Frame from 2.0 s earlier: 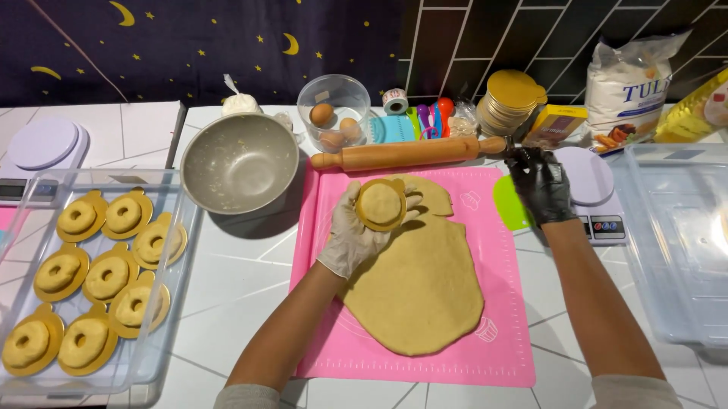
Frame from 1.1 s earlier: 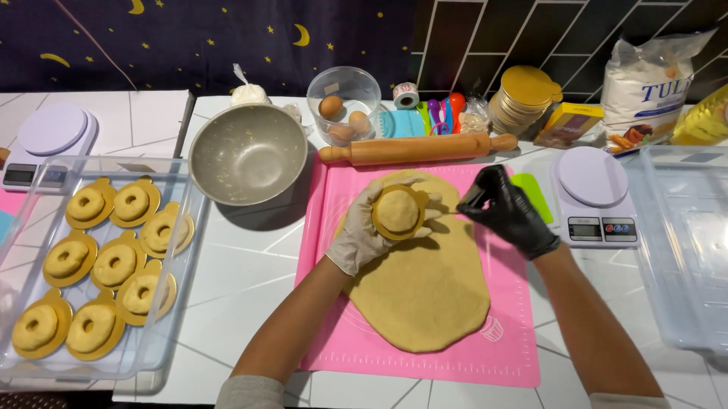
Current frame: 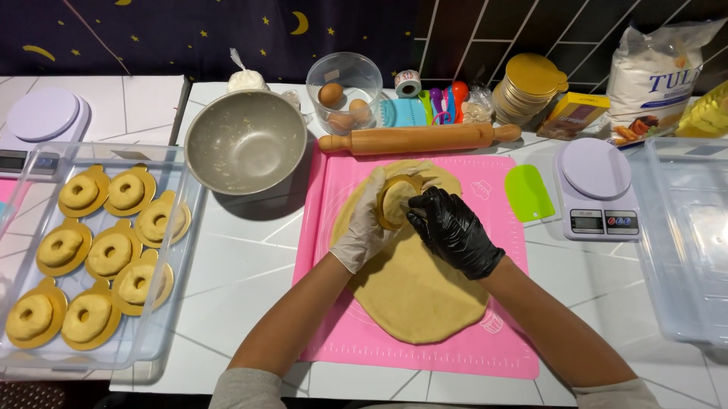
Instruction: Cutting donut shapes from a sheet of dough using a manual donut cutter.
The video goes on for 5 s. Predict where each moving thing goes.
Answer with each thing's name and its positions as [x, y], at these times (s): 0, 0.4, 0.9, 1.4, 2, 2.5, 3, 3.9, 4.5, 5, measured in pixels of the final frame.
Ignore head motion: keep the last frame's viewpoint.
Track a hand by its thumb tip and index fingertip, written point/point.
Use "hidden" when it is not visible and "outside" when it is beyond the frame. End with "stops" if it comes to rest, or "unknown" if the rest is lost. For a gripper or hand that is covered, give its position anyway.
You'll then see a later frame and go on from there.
left hand: [388, 157]/[414, 165] [385, 164]/[419, 160] [387, 167]/[416, 154] [387, 153]/[420, 146] [383, 158]/[412, 145] [385, 160]/[412, 150] [379, 161]/[411, 148] [379, 162]/[408, 149] [379, 162]/[405, 149] [376, 163]/[401, 148]
right hand: [408, 215]/[407, 199] [407, 213]/[407, 199] [400, 206]/[405, 190] [410, 213]/[413, 195] [409, 210]/[413, 197] [404, 212]/[410, 196] [406, 210]/[409, 188] [413, 211]/[415, 190] [404, 215]/[405, 186] [416, 200]/[424, 200]

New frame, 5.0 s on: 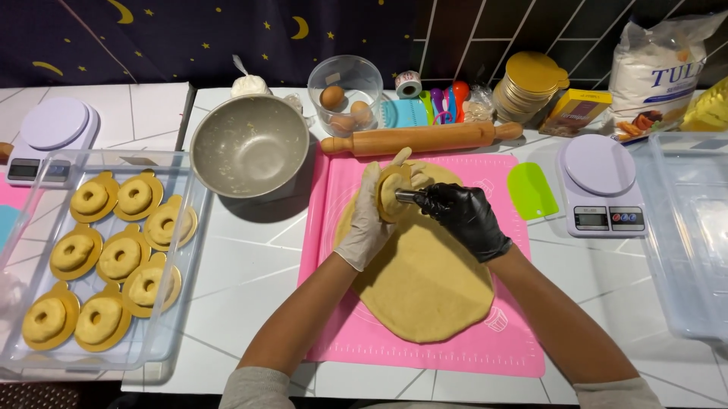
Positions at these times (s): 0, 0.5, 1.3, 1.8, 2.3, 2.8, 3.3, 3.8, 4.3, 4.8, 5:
small metal tube cutter: [408, 197] [485, 166] [490, 173] [491, 174] [494, 182] [496, 183] [497, 170] [496, 175] [495, 174] [503, 173] [502, 166]
left hand: [376, 163]/[401, 148] [362, 161]/[415, 161] [372, 162]/[406, 166] stops
right hand: [417, 199]/[425, 199] [490, 160]/[493, 144] [484, 175]/[497, 172] [482, 181]/[490, 183] [495, 169]/[491, 181] [496, 168]/[491, 181] [477, 182]/[487, 180] [484, 181]/[493, 175] [504, 165]/[490, 177] [497, 170]/[508, 164] [495, 166]/[508, 158]

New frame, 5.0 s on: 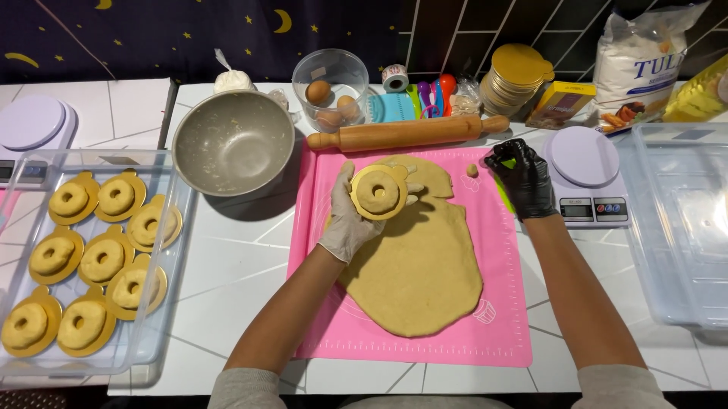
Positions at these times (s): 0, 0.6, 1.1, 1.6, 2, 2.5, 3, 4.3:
dough donut on gold cardboard base: [378, 192] [404, 195] [410, 197] [402, 198] [409, 198] [411, 205] [409, 182] [407, 179]
left hand: [355, 155]/[397, 161] [383, 164]/[412, 156] [382, 167]/[408, 160] [377, 157]/[406, 156] [396, 160]/[404, 171] [394, 162]/[414, 179] [375, 168]/[385, 179] [391, 176]/[403, 179]
right hand: [485, 161]/[497, 152] [413, 223]/[412, 196] [395, 216]/[413, 202] [397, 224]/[401, 198] [403, 220]/[408, 199] [410, 235]/[413, 176] [426, 193]/[434, 166] [422, 198]/[421, 173]

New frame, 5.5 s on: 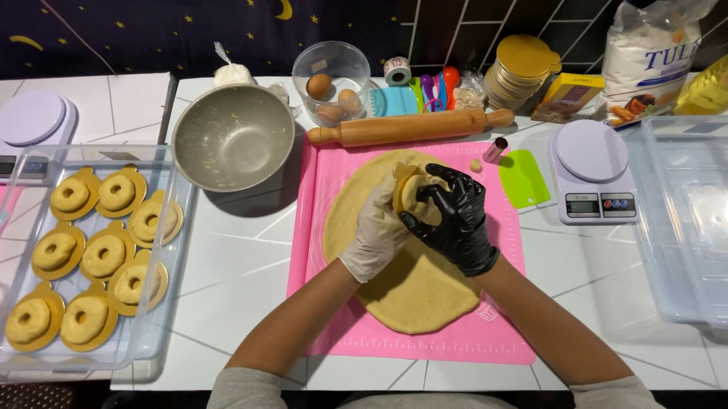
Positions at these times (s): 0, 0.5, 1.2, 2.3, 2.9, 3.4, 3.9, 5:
dough donut on gold cardboard base: [414, 192] [406, 195] [404, 195] [409, 197] [393, 176] [402, 184] [412, 207] [398, 179]
left hand: [393, 177]/[407, 179] [363, 163]/[409, 151] [364, 153]/[412, 153] [380, 153]/[415, 157] [369, 153]/[391, 150] [363, 149]/[395, 156] [398, 159]/[426, 174] [365, 148]/[397, 147]
right hand: [404, 205]/[423, 196] [397, 213]/[411, 198] [398, 226]/[409, 197] [406, 217]/[410, 199] [418, 204]/[427, 155] [421, 206]/[419, 162] [436, 206]/[418, 169] [426, 183]/[419, 155]

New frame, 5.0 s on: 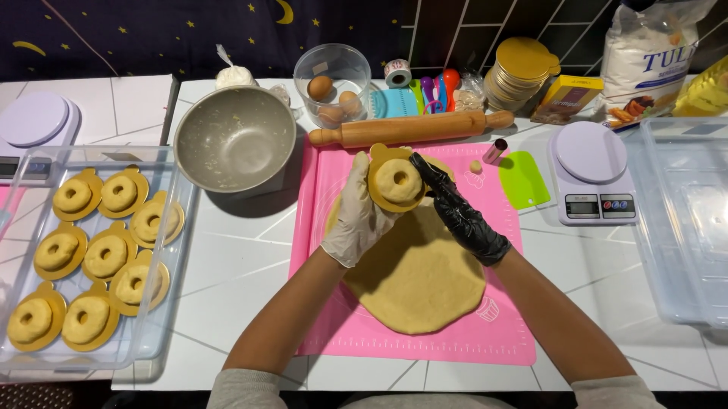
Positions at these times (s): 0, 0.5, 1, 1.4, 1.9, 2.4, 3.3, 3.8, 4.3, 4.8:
dough donut on gold cardboard base: [398, 180] [416, 220] [420, 234] [405, 187] [416, 193] [414, 197] [392, 176] [405, 189] [420, 218] [402, 185]
left hand: [366, 149]/[398, 148] [399, 167]/[426, 188] [404, 165]/[427, 199] [385, 157]/[403, 158] [392, 169]/[407, 165] [390, 168]/[408, 173] [362, 150]/[385, 144] [376, 160]/[399, 159] [409, 174]/[423, 185] [367, 157]/[392, 157]
right hand: [426, 183]/[419, 156] [442, 186]/[425, 157] [437, 193]/[418, 170] [425, 197]/[424, 171] [402, 208]/[421, 192] [404, 221]/[414, 197] [405, 218]/[413, 167] [422, 197]/[422, 159] [439, 188]/[412, 180] [430, 190]/[424, 158]

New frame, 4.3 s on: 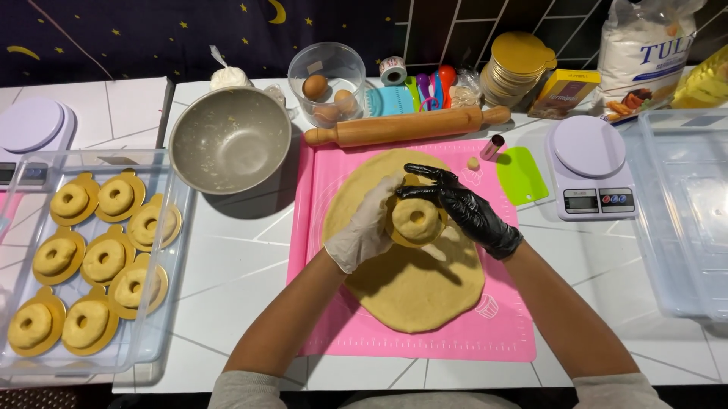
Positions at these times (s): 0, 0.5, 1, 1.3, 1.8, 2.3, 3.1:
dough donut on gold cardboard base: [416, 217] [397, 184] [383, 176] [382, 179] [392, 183] [395, 188] [408, 208]
left hand: [405, 173]/[419, 184] [362, 156]/[387, 156] [343, 159]/[365, 135] [346, 151]/[380, 133] [356, 142]/[399, 134] [365, 147]/[403, 145] [381, 164]/[394, 175]
right hand: [434, 187]/[407, 179] [425, 188]/[419, 156] [410, 197]/[409, 167] [427, 188]/[417, 177] [423, 206]/[418, 200] [434, 198]/[426, 186] [427, 198]/[416, 174]

